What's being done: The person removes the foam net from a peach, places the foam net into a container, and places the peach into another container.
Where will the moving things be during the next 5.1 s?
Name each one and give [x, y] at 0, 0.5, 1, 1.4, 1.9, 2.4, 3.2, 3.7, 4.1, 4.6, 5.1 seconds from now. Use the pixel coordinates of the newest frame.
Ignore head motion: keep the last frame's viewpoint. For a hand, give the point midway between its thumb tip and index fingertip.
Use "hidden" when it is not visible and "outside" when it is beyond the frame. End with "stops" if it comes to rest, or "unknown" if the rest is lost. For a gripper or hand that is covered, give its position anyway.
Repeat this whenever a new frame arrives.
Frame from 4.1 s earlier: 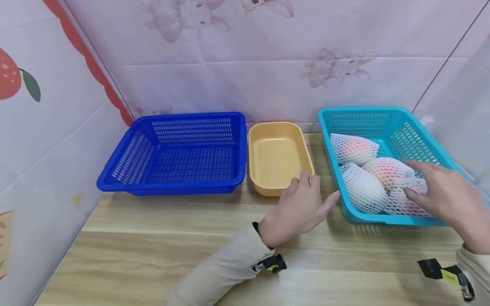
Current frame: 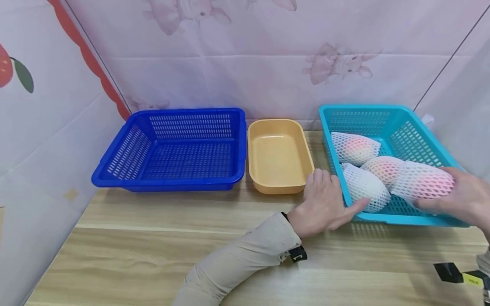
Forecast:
pink and yellow peach: [430, 184] [433, 179] [416, 174] [398, 172] [359, 173] [319, 185] [287, 213] [280, 221] [280, 225] stops
white foam net: [423, 184] [426, 178] [410, 173] [394, 171] [352, 172] [316, 184] [287, 213] [280, 221] [280, 225] stops
left hand: [344, 198] [345, 195] [339, 187] [323, 184] [308, 175] [294, 186] [271, 214] [265, 223] [266, 226] stops
right hand: [424, 186] [424, 180] [408, 174] [387, 173] [350, 174] [313, 187] [281, 213] [277, 220] [278, 223] [281, 225] [281, 229]

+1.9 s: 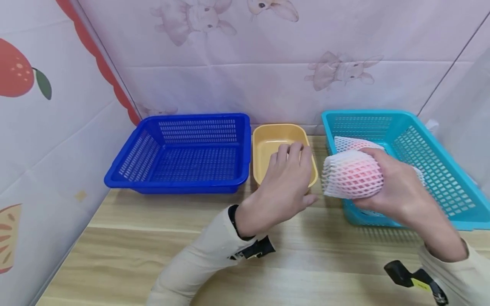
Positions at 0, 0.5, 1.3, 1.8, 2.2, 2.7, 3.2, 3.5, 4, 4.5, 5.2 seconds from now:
pink and yellow peach: [360, 176] [321, 187] [290, 215] [283, 222] [283, 227] [285, 227] [286, 226] [285, 226] [286, 226] [287, 219] [291, 197]
white foam net: [353, 175] [318, 187] [290, 215] [283, 222] [283, 227] [285, 227] [286, 226] [285, 226] [286, 226] [286, 219] [290, 196]
left hand: [309, 177] [296, 188] [274, 215] [269, 224] [269, 228] [271, 228] [271, 228] [271, 227] [270, 228] [267, 219] [271, 196]
right hand: [351, 177] [315, 189] [284, 214] [280, 222] [281, 225] [284, 227] [284, 230] [283, 228] [283, 230] [286, 222] [289, 199]

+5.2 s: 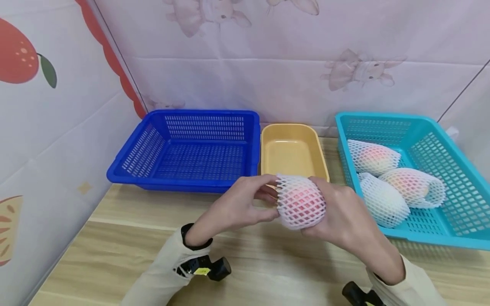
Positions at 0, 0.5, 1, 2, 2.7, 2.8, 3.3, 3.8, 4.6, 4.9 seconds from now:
pink and yellow peach: [302, 203] [302, 204] [300, 198] [281, 180] [278, 179] [278, 179] [275, 179] [273, 176] [270, 175] [267, 173]
white foam net: [300, 202] [300, 203] [299, 197] [293, 180] [294, 179] [295, 179] [298, 180] [302, 177] [303, 176] [305, 175]
left hand: [280, 201] [284, 201] [283, 193] [268, 177] [263, 177] [263, 177] [264, 176] [264, 173] stops
right hand: [300, 205] [297, 203] [301, 194] [336, 183] [338, 182] [339, 182] [344, 179] [348, 178] [352, 181] [353, 179]

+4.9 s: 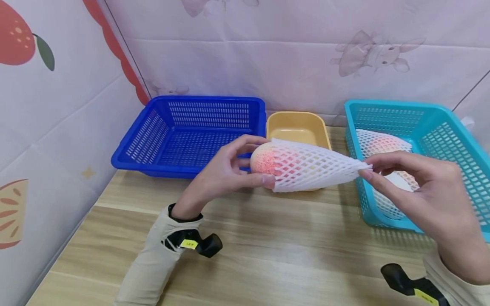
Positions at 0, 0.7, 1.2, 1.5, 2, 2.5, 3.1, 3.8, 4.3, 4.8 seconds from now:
pink and yellow peach: [273, 164] [269, 161] [267, 160] [263, 158] [260, 157] [251, 159] [247, 166] stops
white foam net: [312, 166] [318, 163] [321, 162] [322, 160] [326, 157] [318, 148] [310, 144] [296, 150] [290, 160] [287, 156]
left hand: [267, 161] [262, 158] [259, 156] [256, 153] [253, 152] [244, 154] [240, 162] stops
right hand: [363, 171] [365, 167] [366, 163] [366, 161] [366, 157] [350, 163] [317, 164] [297, 165] [284, 173] [273, 177]

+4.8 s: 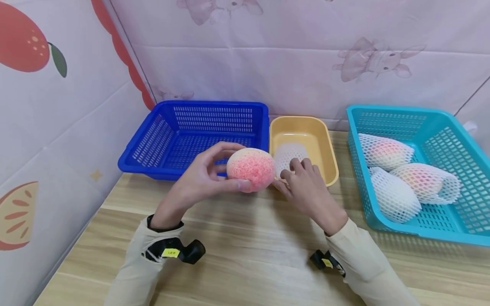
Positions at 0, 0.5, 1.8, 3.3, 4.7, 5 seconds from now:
pink and yellow peach: [250, 170] [248, 165] [227, 161] [198, 139] [176, 148] [173, 152]
left hand: [244, 164] [241, 161] [219, 158] [192, 136] [172, 143] [170, 147]
right hand: [276, 180] [280, 176] [259, 158] stops

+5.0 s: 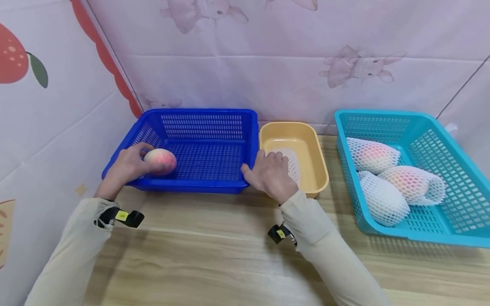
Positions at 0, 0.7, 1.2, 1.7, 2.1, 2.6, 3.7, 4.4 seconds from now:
pink and yellow peach: [160, 162] [160, 166] [158, 168] [154, 171] stops
left hand: [157, 156] [158, 163] [158, 161] [163, 156] [181, 157] [211, 158] [274, 163] [346, 192]
right hand: [250, 164] [250, 164] [250, 164] [249, 163] [247, 162] [256, 160] [320, 154] [384, 167]

